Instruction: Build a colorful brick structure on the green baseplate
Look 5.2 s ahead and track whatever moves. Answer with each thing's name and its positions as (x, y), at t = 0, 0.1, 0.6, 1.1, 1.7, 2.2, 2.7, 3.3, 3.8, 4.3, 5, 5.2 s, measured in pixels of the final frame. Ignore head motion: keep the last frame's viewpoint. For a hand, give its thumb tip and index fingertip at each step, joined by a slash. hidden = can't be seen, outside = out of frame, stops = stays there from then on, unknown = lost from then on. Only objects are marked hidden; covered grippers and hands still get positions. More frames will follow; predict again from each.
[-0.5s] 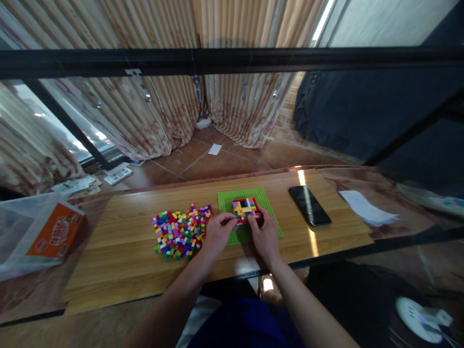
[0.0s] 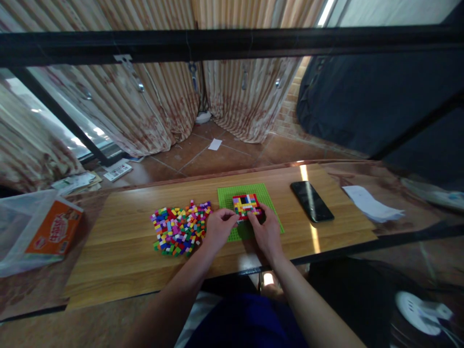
small yellow brick: hidden hidden hidden hidden hidden hidden hidden hidden (224, 213) (237, 216) stops
left hand: (238, 216)/(237, 218) (238, 217)/(237, 218) (218, 216)/(221, 216) (196, 219)/(202, 216) (206, 217)/(212, 216) (205, 215)/(209, 212) (201, 215)/(208, 214) (202, 217)/(208, 218) (222, 214)/(230, 212) (237, 216)/(242, 215) (235, 216)/(239, 213) (236, 216)/(237, 211)
right hand: (251, 212)/(258, 204) (250, 212)/(258, 204) (267, 211)/(267, 204) (276, 221)/(276, 217) (276, 223)/(274, 220) stops

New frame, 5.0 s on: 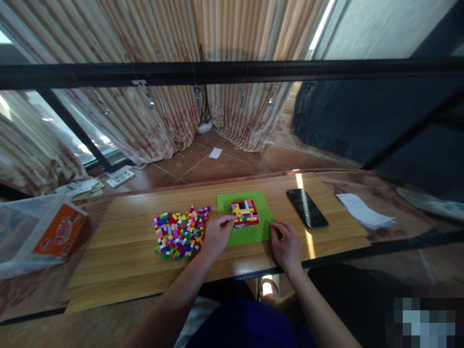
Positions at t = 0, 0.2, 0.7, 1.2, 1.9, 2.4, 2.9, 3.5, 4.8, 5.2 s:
green baseplate with brick structure: (244, 217) (244, 217) (244, 217) (244, 217) (244, 217) (244, 217) (244, 217) (260, 224) (251, 225) (253, 224)
left hand: (234, 221)/(238, 219) (234, 221)/(236, 217) (235, 222)/(235, 217) (235, 222)/(235, 217) (236, 220)/(235, 216) (239, 218)/(236, 215) (234, 222)/(237, 215) (238, 217)/(246, 208) (225, 221)/(229, 224) (238, 217)/(242, 216)
right hand: (274, 228)/(269, 226) (273, 228)/(269, 226) (273, 228)/(269, 226) (273, 228)/(270, 226) (274, 228)/(270, 226) (274, 228)/(270, 226) (274, 228)/(269, 226) (259, 260)/(255, 252) (269, 229)/(270, 224) (269, 230)/(269, 224)

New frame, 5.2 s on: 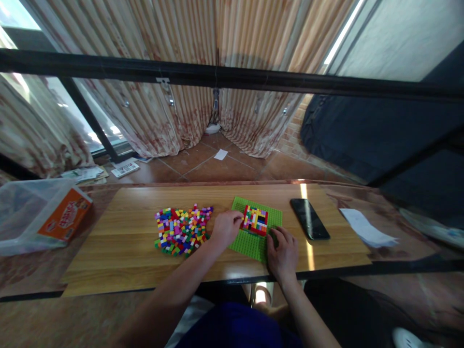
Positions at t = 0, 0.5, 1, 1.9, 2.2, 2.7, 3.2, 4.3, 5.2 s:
small purple brick: hidden hidden hidden hidden hidden (216, 214) (217, 218) (242, 218) hidden
left hand: (240, 220)/(244, 220) (239, 218)/(244, 216) (242, 215)/(245, 216) (210, 210)/(213, 210) (209, 213)/(212, 214) (216, 216)/(219, 217) (217, 218)/(220, 221) (241, 221)/(244, 221) (244, 216)/(244, 220)

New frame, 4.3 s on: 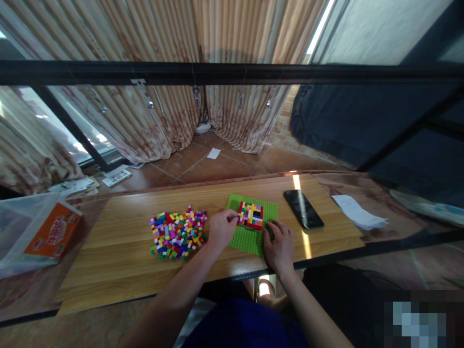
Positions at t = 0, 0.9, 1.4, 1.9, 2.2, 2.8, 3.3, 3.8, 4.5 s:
left hand: (236, 218)/(239, 218) (239, 213)/(240, 217) (230, 212)/(234, 217) (197, 216)/(202, 216) (197, 214)/(200, 215) (232, 222)/(235, 222) (237, 224)/(240, 221) (237, 220)/(239, 220) (237, 228)/(241, 219)

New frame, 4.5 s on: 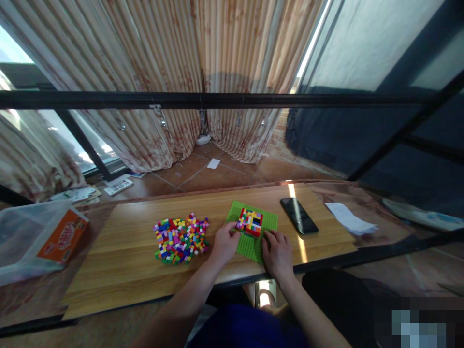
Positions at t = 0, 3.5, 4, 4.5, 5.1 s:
long red brick: hidden hidden hidden (269, 232) (257, 235)
left hand: (237, 234)/(241, 225) (235, 262)/(235, 237) (236, 261)/(235, 237) (173, 231)/(176, 219) (167, 227)/(175, 225)

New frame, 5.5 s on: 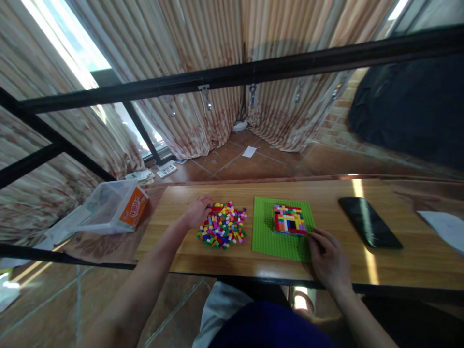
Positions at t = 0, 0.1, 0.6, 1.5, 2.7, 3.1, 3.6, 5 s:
green baseplate with brick structure: (284, 227) (284, 227) (284, 227) (284, 227) (284, 227) (284, 227) (284, 227) (295, 236)
long red brick: (210, 207) (215, 207) (265, 208) (280, 200) (282, 204) (283, 204) (284, 204) hidden
left hand: (209, 210)/(212, 211) (209, 209)/(213, 209) (262, 213)/(265, 210) (275, 197)/(276, 200) (277, 202)/(276, 209) (278, 202)/(277, 210) (277, 202)/(278, 207) (285, 214)/(287, 218)
right hand: (310, 240)/(307, 236) (310, 239)/(306, 235) (310, 238)/(303, 233) (310, 237)/(303, 233) (310, 237)/(303, 233) (310, 238)/(303, 233) (309, 237)/(303, 233) (294, 219)/(287, 217)

